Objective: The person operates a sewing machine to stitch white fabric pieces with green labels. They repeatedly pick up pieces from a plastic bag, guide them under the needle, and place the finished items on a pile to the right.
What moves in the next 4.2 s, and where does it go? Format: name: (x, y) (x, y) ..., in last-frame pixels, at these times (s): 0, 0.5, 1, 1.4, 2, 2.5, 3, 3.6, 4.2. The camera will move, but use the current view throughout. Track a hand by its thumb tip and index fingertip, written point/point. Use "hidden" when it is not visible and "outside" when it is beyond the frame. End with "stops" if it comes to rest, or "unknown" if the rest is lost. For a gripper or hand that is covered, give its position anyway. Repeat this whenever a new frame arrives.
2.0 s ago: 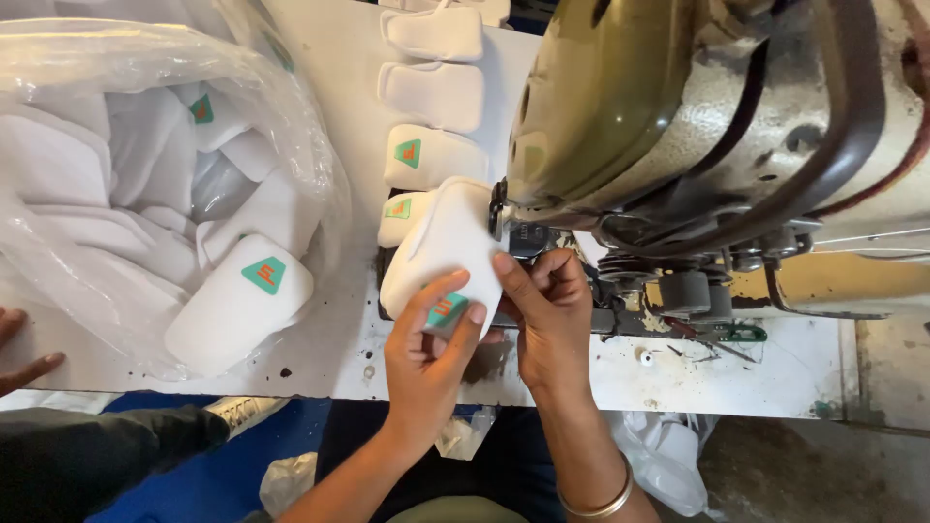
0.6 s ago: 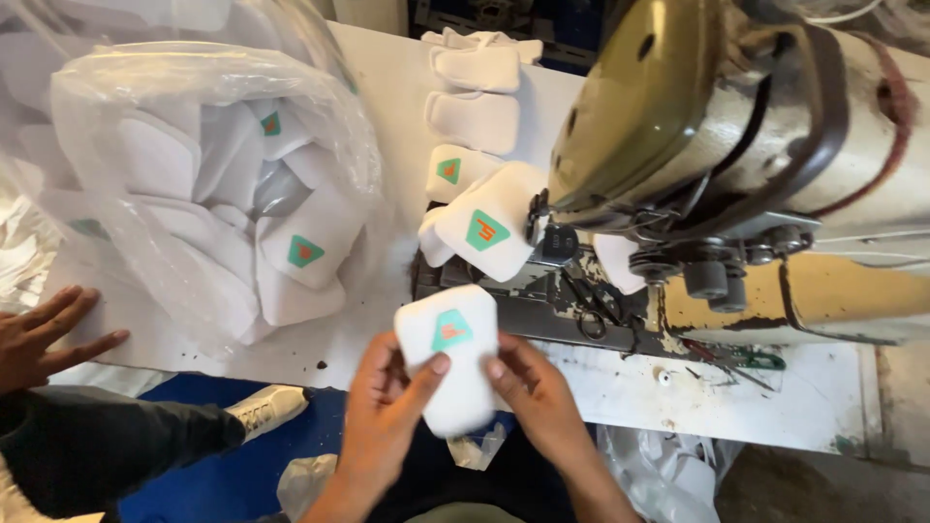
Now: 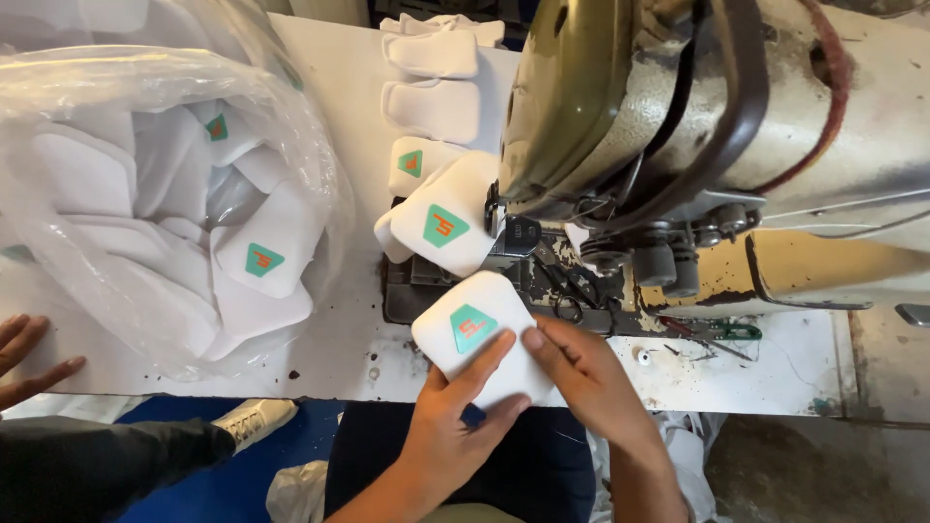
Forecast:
white fabric piece with green label: (482, 340) (458, 254) (449, 249) (457, 214) (430, 227) (444, 272) (442, 228) (462, 224) (462, 224)
white fabric piece with green label: (272, 243) (272, 243) (272, 243) (272, 243) (272, 243) (272, 243) (272, 243) (262, 261) (454, 400)
left hand: (524, 406)/(512, 341) (491, 309)/(474, 228) (476, 309)/(471, 229) (461, 252)/(480, 183) (423, 247)/(402, 213) (476, 325)/(464, 291) (465, 251)/(458, 218) (271, 288)/(196, 250) (441, 413)/(410, 345)
right hand: (529, 337)/(509, 328) (817, 289)/(889, 316) (834, 301)/(874, 307) (497, 257)/(521, 277) (500, 259)/(529, 278) (498, 270)/(529, 282) (847, 311)/(894, 323) (771, 329)/(801, 341) (481, 403)/(478, 390)

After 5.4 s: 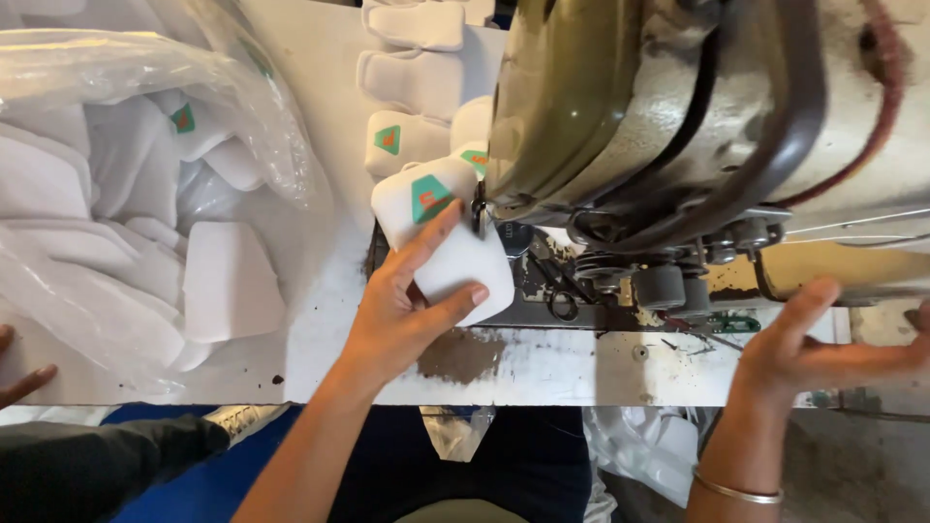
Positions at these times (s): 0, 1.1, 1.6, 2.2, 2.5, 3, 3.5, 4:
white fabric piece with green label: (443, 244) (394, 213) (422, 275) (433, 219) (433, 221) (443, 221) stops
white fabric piece with green label: (232, 282) (232, 282) (232, 282) (232, 282) (232, 282) (342, 342) (460, 402) (464, 383)
left hand: (481, 292)/(455, 208) (465, 272)/(429, 206) (444, 325)/(430, 293) (457, 257)/(448, 219) (411, 266)/(406, 227) (295, 367)/(306, 340) (462, 407)/(476, 381) (493, 420)/(509, 387)
right hand: (838, 281)/(920, 295) (492, 251)/(522, 269) (493, 260)/(523, 276) (853, 291)/(896, 316) (797, 312)/(848, 324) (562, 323)/(539, 328) (489, 378)/(492, 377) (521, 382)/(516, 363)

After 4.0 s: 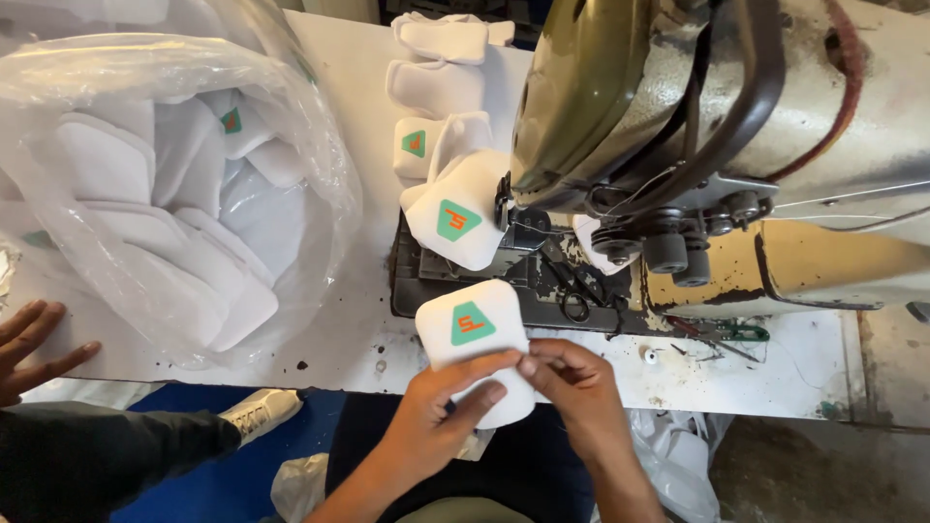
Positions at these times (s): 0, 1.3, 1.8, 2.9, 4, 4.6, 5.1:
white fabric piece with green label: (475, 353) (459, 230) (463, 191) (451, 257) (457, 216) stops
white fabric piece with green label: (278, 163) (278, 163) (278, 163) (278, 163) (270, 170) (450, 341) (475, 369)
left hand: (501, 394)/(516, 363) (484, 287)/(479, 205) (477, 235)/(498, 165) (479, 314)/(467, 279) (277, 194)/(270, 158) (445, 411)/(456, 386) (464, 386)/(434, 326)
right hand: (527, 367)/(523, 350) (843, 296)/(858, 298) (508, 244)/(534, 264) (505, 261)/(538, 276) (837, 333)/(841, 349) (480, 355)/(468, 336) (518, 372)/(516, 345)

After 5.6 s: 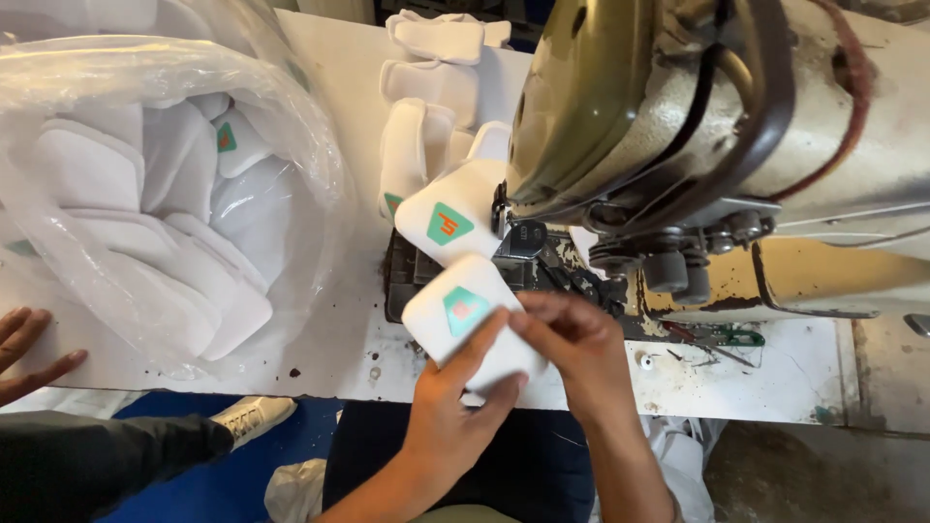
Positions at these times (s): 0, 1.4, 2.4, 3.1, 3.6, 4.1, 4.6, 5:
white fabric piece with green label: (472, 325) (463, 202) (455, 262) (464, 219) stops
white fabric piece with green label: hidden hidden hidden hidden hidden hidden (282, 279) (404, 387)
clear plastic bag of fabric pieces: (174, 206) (174, 206) (174, 206) (174, 206) (174, 206) (165, 217) (214, 247) (209, 240)
left hand: (520, 379)/(502, 316) (474, 240)/(496, 174) (490, 315)/(473, 277) (472, 259)/(472, 225) (149, 159)/(62, 110) (111, 134)/(79, 99) (336, 297)/(314, 261) (339, 345)/(330, 308)
right hand: (522, 320)/(523, 300) (508, 248)/(535, 273) (513, 271)/(542, 285) (807, 324)/(845, 333) (432, 362)/(448, 338) (260, 366)/(252, 315) (347, 382)/(344, 348) (416, 388)/(430, 340)

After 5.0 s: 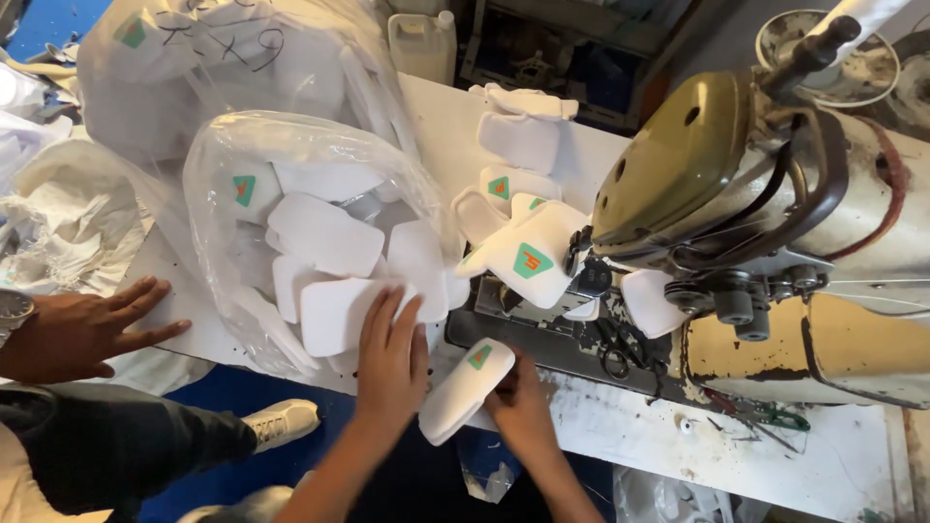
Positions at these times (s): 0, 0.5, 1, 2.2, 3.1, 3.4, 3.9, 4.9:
white fabric piece with green label: (466, 389) (496, 394) (545, 408) (553, 264) (555, 226) (523, 232) (522, 252) (546, 245)
white fabric piece with green label: (346, 314) (367, 308) stops
left hand: (425, 339)/(424, 304) (502, 390)/(460, 330) (541, 418)/(548, 375) (567, 317)/(565, 252) (560, 259)/(573, 212) (559, 270)/(535, 219) (509, 276)/(498, 255) (541, 289)/(537, 258)
right hand: (478, 392)/(492, 349) (550, 386)/(516, 382) (569, 433)/(549, 421) (878, 357)/outside (581, 273)/(606, 298) (584, 280)/(606, 299) (585, 278)/(603, 304) (855, 396)/(902, 399)

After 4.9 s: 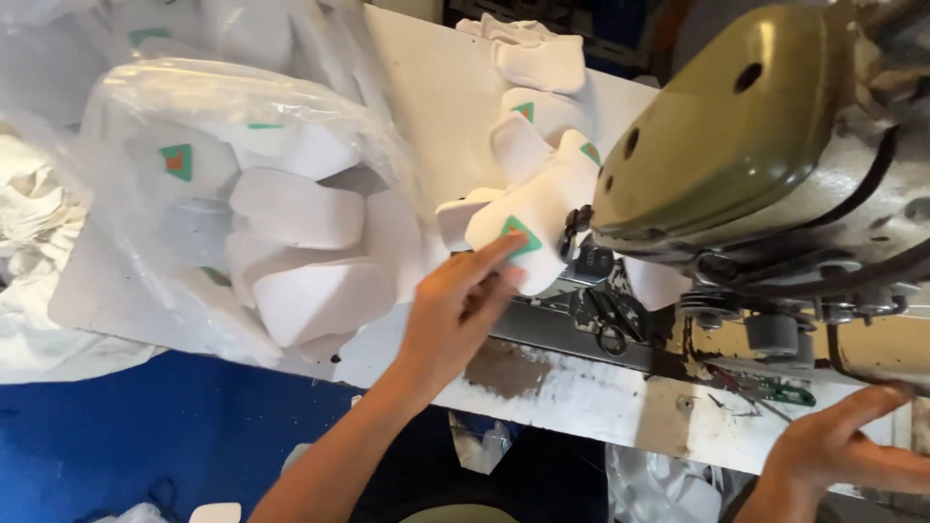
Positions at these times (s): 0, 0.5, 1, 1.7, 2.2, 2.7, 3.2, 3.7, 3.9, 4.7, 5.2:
white fabric piece with green label: (324, 299) (323, 328) (496, 426) (527, 328) (522, 268) (518, 262) (526, 224) (483, 248) (492, 290) (509, 235) (511, 243)
left hand: (518, 282)/(516, 243) (322, 335)/(320, 306) (473, 461)/(474, 418) (582, 407)/(564, 322) (554, 329)/(547, 237) (530, 317)/(547, 232) (530, 262)/(563, 197) (483, 271)/(469, 239) (518, 347)/(509, 310) (547, 268)/(550, 228) (474, 364)/(474, 330)
right hand: (883, 406)/outside (565, 398)/(569, 376) (531, 439)/(529, 409) (581, 338)/(581, 321) (913, 354)/outside (789, 367)/(801, 356) (564, 280)/(590, 305) (572, 283)/(596, 311) (578, 292)/(598, 313) (889, 393)/outside (553, 257)/(560, 231)

